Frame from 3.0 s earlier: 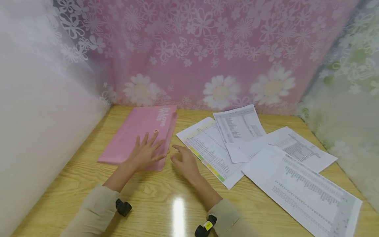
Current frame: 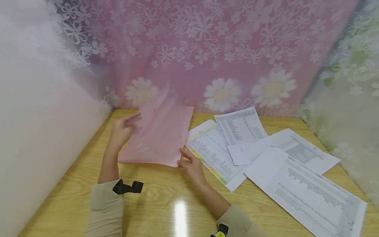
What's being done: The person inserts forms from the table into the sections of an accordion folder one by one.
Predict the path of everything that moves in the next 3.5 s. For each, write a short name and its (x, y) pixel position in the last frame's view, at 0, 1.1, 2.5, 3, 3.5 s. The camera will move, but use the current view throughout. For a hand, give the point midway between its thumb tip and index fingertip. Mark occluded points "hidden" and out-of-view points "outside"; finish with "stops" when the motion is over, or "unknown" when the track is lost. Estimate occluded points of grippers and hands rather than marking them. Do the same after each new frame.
white form with gray-banded table: (309, 191) (309, 191) (309, 191) (305, 190) (295, 177)
right hand: (183, 154) (192, 149) (304, 161) (315, 175) (307, 159)

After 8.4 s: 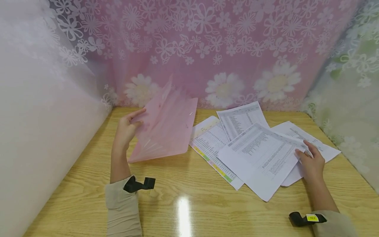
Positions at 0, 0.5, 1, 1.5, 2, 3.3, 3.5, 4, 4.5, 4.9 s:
pink accordion folder: (166, 126) (167, 125) (167, 126) (167, 126) (166, 127) (165, 126) (165, 127) (164, 128) (162, 130) (161, 132)
white form with gray-banded table: (263, 157) (264, 156) (264, 154) (263, 148) (260, 144) (245, 125) (242, 123) (231, 117) (220, 109) (209, 107)
right hand: (302, 144) (288, 154) (287, 160) (285, 153) (281, 149) (269, 126) (267, 123) (258, 115) (247, 107) (236, 105)

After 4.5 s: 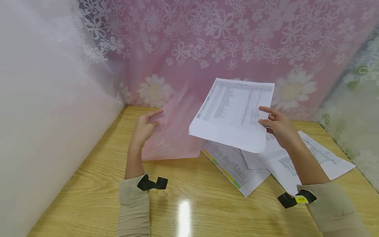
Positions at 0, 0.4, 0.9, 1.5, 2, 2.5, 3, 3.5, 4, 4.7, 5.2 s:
pink accordion folder: (176, 130) (174, 132) (173, 134) (173, 138) (173, 137) (175, 137) (176, 135) (176, 133) stops
white form with gray-banded table: (234, 113) (223, 110) (216, 109) (209, 117) (204, 122) (200, 120) (195, 119) (193, 120) (190, 118) (184, 121) (181, 122)
left hand: (165, 116) (168, 118) (171, 119) (173, 120) (175, 122) (177, 122) (176, 121) (174, 119) (175, 118) (174, 119) (171, 119)
right hand: (262, 113) (251, 110) (244, 108) (236, 113) (229, 114) (222, 116) (211, 118) (210, 116) (205, 117) (193, 122) (190, 122)

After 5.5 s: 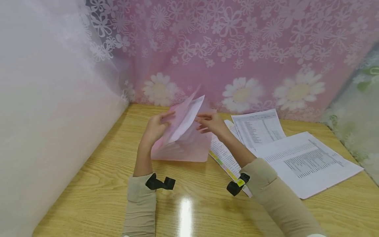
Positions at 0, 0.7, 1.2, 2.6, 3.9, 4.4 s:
white form with dark text table: (306, 161) (306, 161) (306, 161) hidden (315, 162) (314, 159)
left hand: (176, 117) (171, 116) stops
right hand: (202, 118) (242, 123) (278, 138) unknown

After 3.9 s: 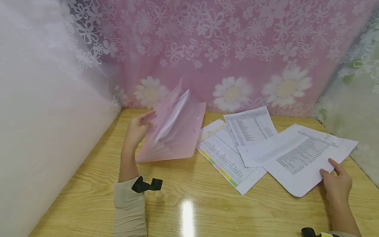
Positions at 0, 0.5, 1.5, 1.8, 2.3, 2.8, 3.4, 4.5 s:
white form with dark text table: (297, 155) (295, 152) (282, 152) (276, 152) (264, 149) (250, 139) (242, 122) (214, 111)
right hand: (330, 163) (323, 161) (309, 157) (302, 156) (292, 151) (280, 139) (273, 122) (245, 106)

